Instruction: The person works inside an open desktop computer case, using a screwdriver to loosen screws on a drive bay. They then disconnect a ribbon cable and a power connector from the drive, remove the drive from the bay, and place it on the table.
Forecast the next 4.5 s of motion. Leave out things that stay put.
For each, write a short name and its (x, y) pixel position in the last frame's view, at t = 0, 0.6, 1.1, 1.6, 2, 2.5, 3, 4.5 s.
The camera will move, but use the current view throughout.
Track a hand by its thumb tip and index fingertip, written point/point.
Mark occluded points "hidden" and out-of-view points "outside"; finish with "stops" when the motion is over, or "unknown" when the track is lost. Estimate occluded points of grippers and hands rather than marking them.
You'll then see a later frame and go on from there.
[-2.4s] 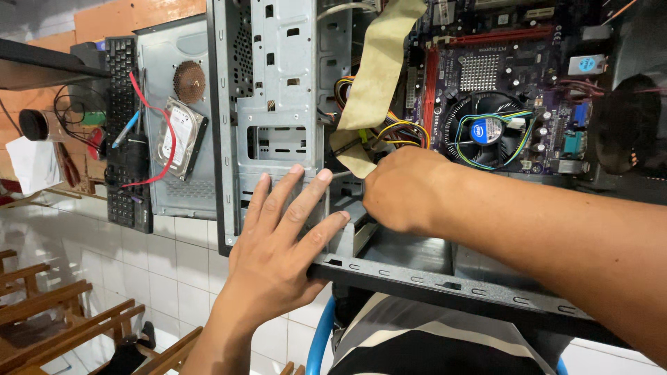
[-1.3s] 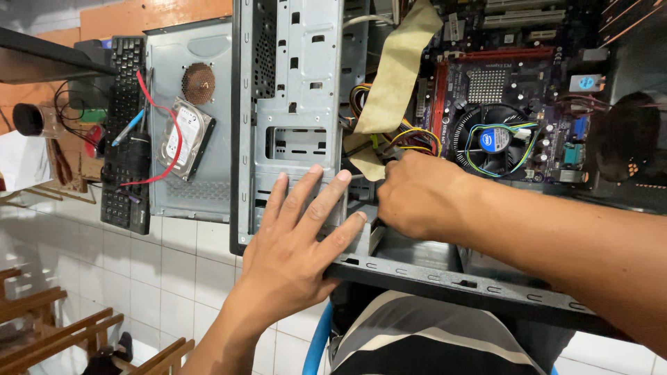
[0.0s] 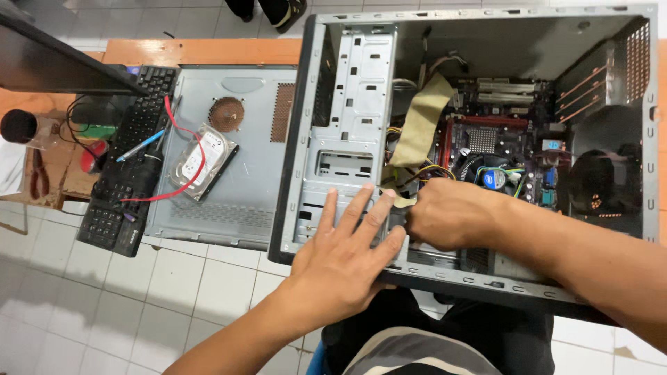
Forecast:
beige flat ribbon cable: (418, 130) (418, 130) (424, 135) (420, 140) (417, 137) (418, 141) (420, 138) (462, 135)
left hand: (384, 284)/(399, 232) (387, 290)/(397, 236) (397, 299)/(402, 240) (390, 301)/(397, 246) (384, 301)/(392, 249) (387, 303)/(395, 244) (388, 298)/(399, 239) (425, 192)/(431, 170)
right hand: (424, 228)/(435, 230) (418, 242)/(436, 223) (429, 229)/(447, 226) (425, 237)/(450, 230) (416, 234)/(443, 227) (414, 243)/(431, 230) (422, 230)/(440, 231) (448, 201)/(442, 183)

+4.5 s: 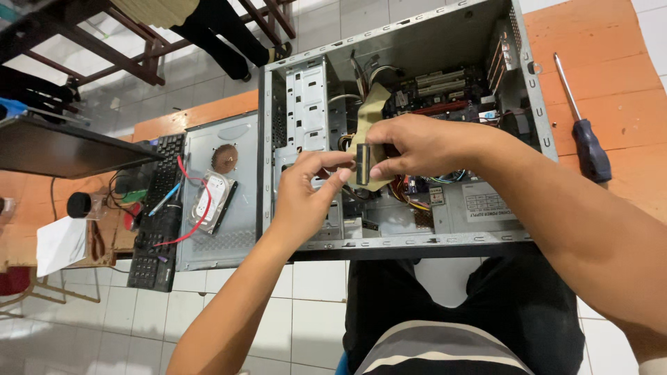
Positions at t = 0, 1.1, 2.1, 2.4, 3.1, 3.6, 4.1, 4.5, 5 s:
beige flat ribbon cable: (368, 122) (393, 89) (411, 95) (413, 94) (405, 95) (379, 124) (367, 134) stops
left hand: (351, 173)/(351, 155) (372, 178)/(351, 141) (383, 148)/(374, 144) (384, 143)/(375, 144) (379, 151)/(379, 148) (355, 145)/(351, 132) (335, 130)/(333, 127) (342, 125)/(340, 119) (347, 126)/(339, 116)
right hand: (372, 176)/(371, 164) (382, 129)/(371, 134) (403, 149)/(401, 153) (403, 149)/(400, 155) (380, 161)/(381, 153) (399, 204)/(408, 200) (376, 216)/(387, 219) (380, 208)/(391, 215) (384, 214)/(393, 215)

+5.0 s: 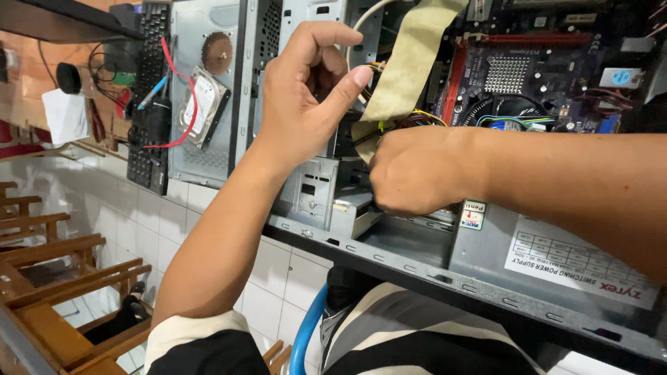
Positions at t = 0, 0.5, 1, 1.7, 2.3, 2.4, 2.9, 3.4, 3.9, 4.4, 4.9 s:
left hand: (365, 68)/(355, 45) (371, 69)/(361, 42) (373, 66)/(361, 37) stops
right hand: (398, 190)/(410, 191) (396, 186)/(407, 192) (407, 192)/(412, 197) (402, 198)/(402, 202) (399, 185)/(407, 190) (399, 185)/(409, 190) (400, 189)/(411, 194) (398, 191)/(405, 195) (399, 184)/(408, 188) (407, 186)/(418, 192) (397, 189)/(405, 195)

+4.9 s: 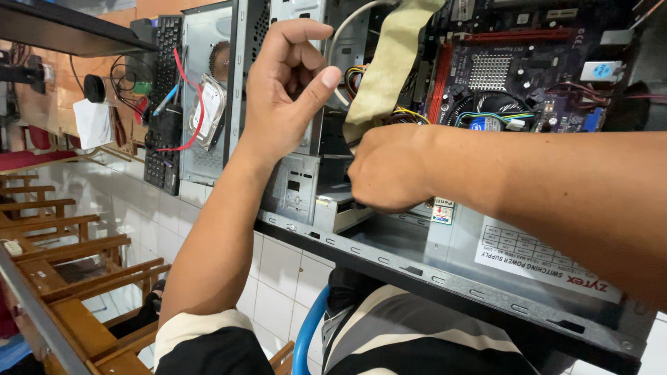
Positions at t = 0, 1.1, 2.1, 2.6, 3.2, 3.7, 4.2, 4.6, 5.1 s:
left hand: (334, 71)/(324, 37) (333, 76)/(322, 39) (329, 74)/(318, 36) (328, 77)/(317, 37) (331, 77)/(320, 39) (331, 78)/(320, 38) (330, 79)/(320, 39) stops
right hand: (380, 186)/(389, 192) (364, 211)/(388, 196) (362, 214)/(389, 196) (360, 210)/(390, 198) (364, 220)/(387, 194) (370, 216)/(388, 189) (370, 203)/(391, 191) (368, 210)/(387, 196) (373, 210)/(393, 203)

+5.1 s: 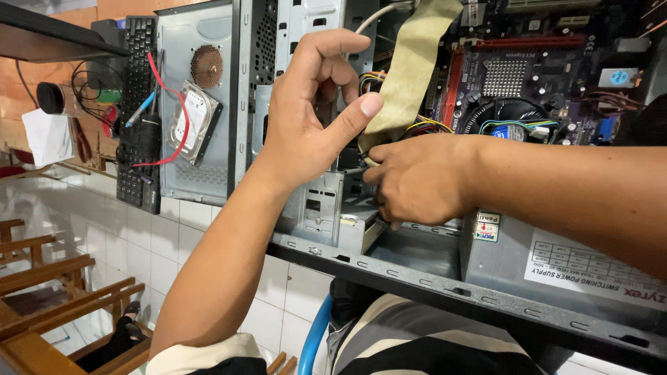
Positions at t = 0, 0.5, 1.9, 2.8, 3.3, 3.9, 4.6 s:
beige flat ribbon cable: (407, 75) (409, 76) (408, 77) (404, 58) (342, 102) (377, 55) (398, 46)
left hand: (374, 97)/(360, 49) (376, 96)/(361, 48) (378, 95)/(363, 47) (369, 94)/(359, 50) (372, 141)/(353, 113) (300, 102)/(279, 104) (304, 115)/(290, 96)
right hand: (393, 222)/(411, 213) (392, 228)/(407, 216) (391, 223)/(406, 213) (397, 195)/(421, 182) (402, 92)/(388, 101) (449, 44)/(464, 4) (426, 7)/(441, 14)

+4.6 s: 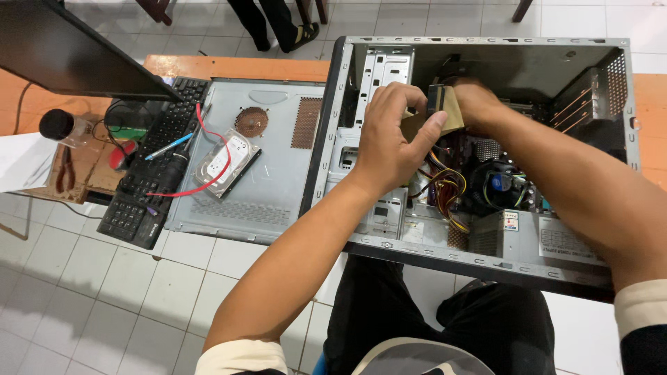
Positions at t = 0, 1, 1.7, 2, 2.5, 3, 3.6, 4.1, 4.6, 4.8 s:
beige flat ribbon cable: (446, 112) (447, 118) (446, 116) (447, 117) (442, 118) (448, 110) (464, 80) (518, 62) outside outside
left hand: (445, 115)/(424, 111) (447, 118)/(426, 114) (447, 118)/(427, 115) (448, 118)/(428, 114) (451, 121)/(433, 119) (453, 119)/(432, 115) (393, 90)/(387, 102) (416, 95)/(411, 96) (502, 117)/(493, 112) (516, 121)/(503, 113)
right hand: (441, 104)/(445, 111) (443, 127)/(446, 118) (438, 125)/(447, 122) (440, 127)/(448, 124) (444, 123)/(451, 120) (431, 117)/(438, 98) (523, 64)/(540, 59) outside outside outside

